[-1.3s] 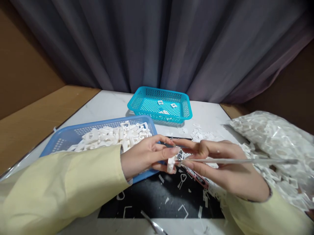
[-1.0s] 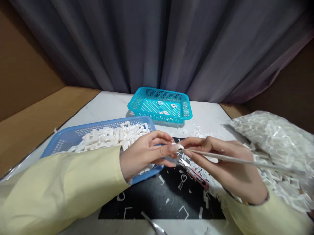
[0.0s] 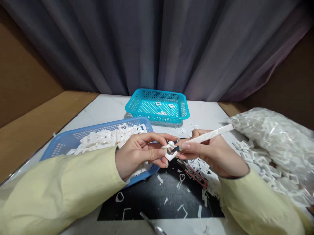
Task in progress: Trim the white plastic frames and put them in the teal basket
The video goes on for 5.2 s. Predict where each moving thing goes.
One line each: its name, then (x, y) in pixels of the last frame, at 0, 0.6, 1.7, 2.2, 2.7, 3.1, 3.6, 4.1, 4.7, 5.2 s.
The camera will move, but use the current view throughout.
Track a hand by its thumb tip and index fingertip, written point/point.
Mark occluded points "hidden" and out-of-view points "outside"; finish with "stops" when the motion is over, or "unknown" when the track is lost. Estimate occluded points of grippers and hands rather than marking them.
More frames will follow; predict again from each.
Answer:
white-handled trimming knife: (204, 137) (195, 139) (218, 157) (218, 159) (218, 159) (217, 161) (218, 176) (220, 176) (233, 174) (215, 184)
right hand: (185, 148)/(199, 148) (179, 145)/(187, 147) (180, 149)/(191, 157) (181, 150)/(192, 158) (182, 151)/(194, 159) (182, 152)/(192, 159) (178, 156)/(188, 164) (183, 152)/(193, 164) (186, 162)/(196, 170) (183, 164)/(192, 175)

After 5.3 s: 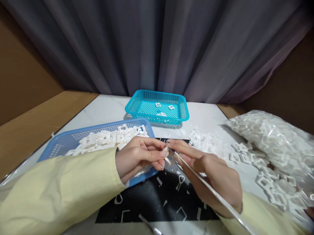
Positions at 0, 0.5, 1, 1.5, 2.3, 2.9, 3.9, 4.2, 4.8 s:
white-handled trimming knife: (210, 189) (238, 169) (241, 187) (233, 195) (212, 203) (239, 187) (233, 192) (225, 152) (240, 174)
white plastic frame: (167, 156) (168, 155) (169, 165) (167, 164) (167, 165) (170, 165) (167, 163) (167, 153) (173, 151)
left hand: (171, 157)/(169, 151) (170, 155)/(168, 151) (167, 166)/(168, 159) (167, 164)/(168, 156) (171, 167)/(171, 161) (169, 165)/(170, 159) (169, 161)/(168, 157) (166, 156)/(166, 155) (169, 163)/(178, 145)
right hand: (183, 165)/(192, 182) (192, 165)/(214, 175) (189, 178)/(203, 187) (186, 181)/(196, 192) (182, 166)/(169, 160) (190, 176)/(208, 188) (188, 176)/(205, 190) (191, 155)/(210, 164) (189, 158)/(201, 170)

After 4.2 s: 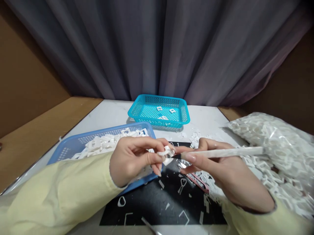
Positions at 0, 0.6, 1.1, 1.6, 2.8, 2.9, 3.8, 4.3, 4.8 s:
white-handled trimming knife: (221, 153) (236, 174) (216, 198) (220, 194) (224, 179) (224, 179) (225, 170) (229, 168) (214, 196)
white plastic frame: (167, 155) (173, 153) (171, 160) (167, 162) (163, 157) (163, 157) (163, 154) (165, 153) (157, 151)
left hand: (166, 158)/(166, 157) (169, 164)/(177, 147) (176, 159)/(167, 157) (173, 153)/(171, 159) (170, 150)/(167, 157) (170, 151)/(168, 156) (166, 143)/(163, 152) (166, 143)/(167, 146) (158, 147)/(167, 145)
right hand: (189, 156)/(207, 165) (188, 160)/(200, 171) (182, 169)/(190, 187) (185, 168)/(184, 178) (184, 162)/(191, 173) (183, 162)/(191, 173) (185, 161)/(193, 169) (186, 160)/(192, 167) (203, 173)/(200, 170)

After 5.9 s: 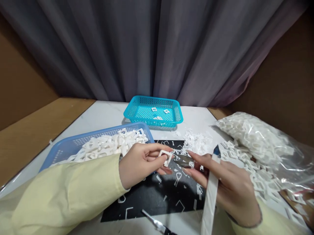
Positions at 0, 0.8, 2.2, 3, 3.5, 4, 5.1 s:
white-handled trimming knife: (212, 189) (198, 188) (211, 184) (203, 176) (200, 177) (196, 191) (194, 172)
white plastic frame: (165, 157) (167, 163) (168, 160) (159, 110) stops
red-handled metal snips: (189, 163) (178, 161) (192, 153) (192, 159) (188, 161) hidden (189, 161)
left hand: (171, 157)/(174, 153) (171, 161)/(174, 158) (172, 159)/(177, 157) (137, 112)/(128, 123) (136, 146)/(136, 149) (171, 161)/(173, 164) (177, 157)/(177, 148)
right hand: (192, 171)/(191, 155) (188, 171)/(184, 155) (199, 161)/(200, 148) (195, 165)/(193, 156) (191, 166)/(189, 157) (174, 181)/(172, 167) (182, 164)/(179, 151)

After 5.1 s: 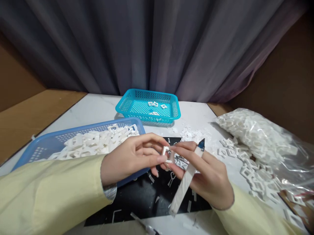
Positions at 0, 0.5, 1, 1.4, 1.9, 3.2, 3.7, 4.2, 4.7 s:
white-handled trimming knife: (187, 178) (192, 178) (196, 183) (198, 189) (153, 159) (166, 183) (132, 168) (150, 184) (198, 147)
white plastic frame: hidden hidden hidden hidden hidden hidden hidden (117, 166) (161, 156)
left hand: (168, 159)/(170, 148) (164, 159)/(170, 148) (163, 162)/(166, 151) (164, 163)/(164, 154) (140, 121)/(144, 114) (150, 162)/(164, 148) (128, 103)/(135, 109) (135, 109)/(137, 123) (157, 163)/(162, 149)
right hand: (174, 166)/(171, 152) (176, 167)/(176, 150) (171, 170)/(175, 159) (168, 173)/(171, 167) (143, 146)/(137, 144) (161, 166)/(151, 158) (124, 156)/(121, 148) (121, 171)/(127, 164) (164, 145)/(166, 151)

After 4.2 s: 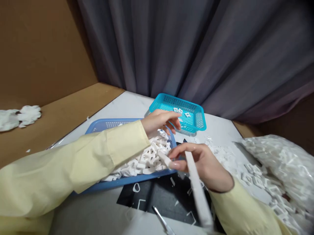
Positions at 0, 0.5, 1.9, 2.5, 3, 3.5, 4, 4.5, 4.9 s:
white-handled trimming knife: (196, 183) (245, 163) (228, 183) (252, 187) (255, 181) (239, 195) (263, 188) (240, 168) (273, 155)
white plastic frame: (165, 159) (205, 161) (195, 159) (196, 162) (197, 165) (201, 159) (203, 165) (200, 169) (202, 157)
left hand: (183, 114)/(182, 127) (205, 166)/(207, 156) (202, 153)/(196, 151) (202, 152)/(199, 160) (206, 158)/(199, 163) (197, 158)/(200, 160) (203, 166)/(202, 162) (209, 172)/(201, 166) (206, 156)/(201, 154)
right hand: (170, 164)/(171, 159) (209, 153)/(205, 158) (204, 164)/(218, 163) (206, 168)/(225, 166) (209, 170)/(224, 165) (209, 170)/(230, 172) (214, 174)/(230, 169) (207, 172)/(212, 166) (235, 138)/(223, 148)

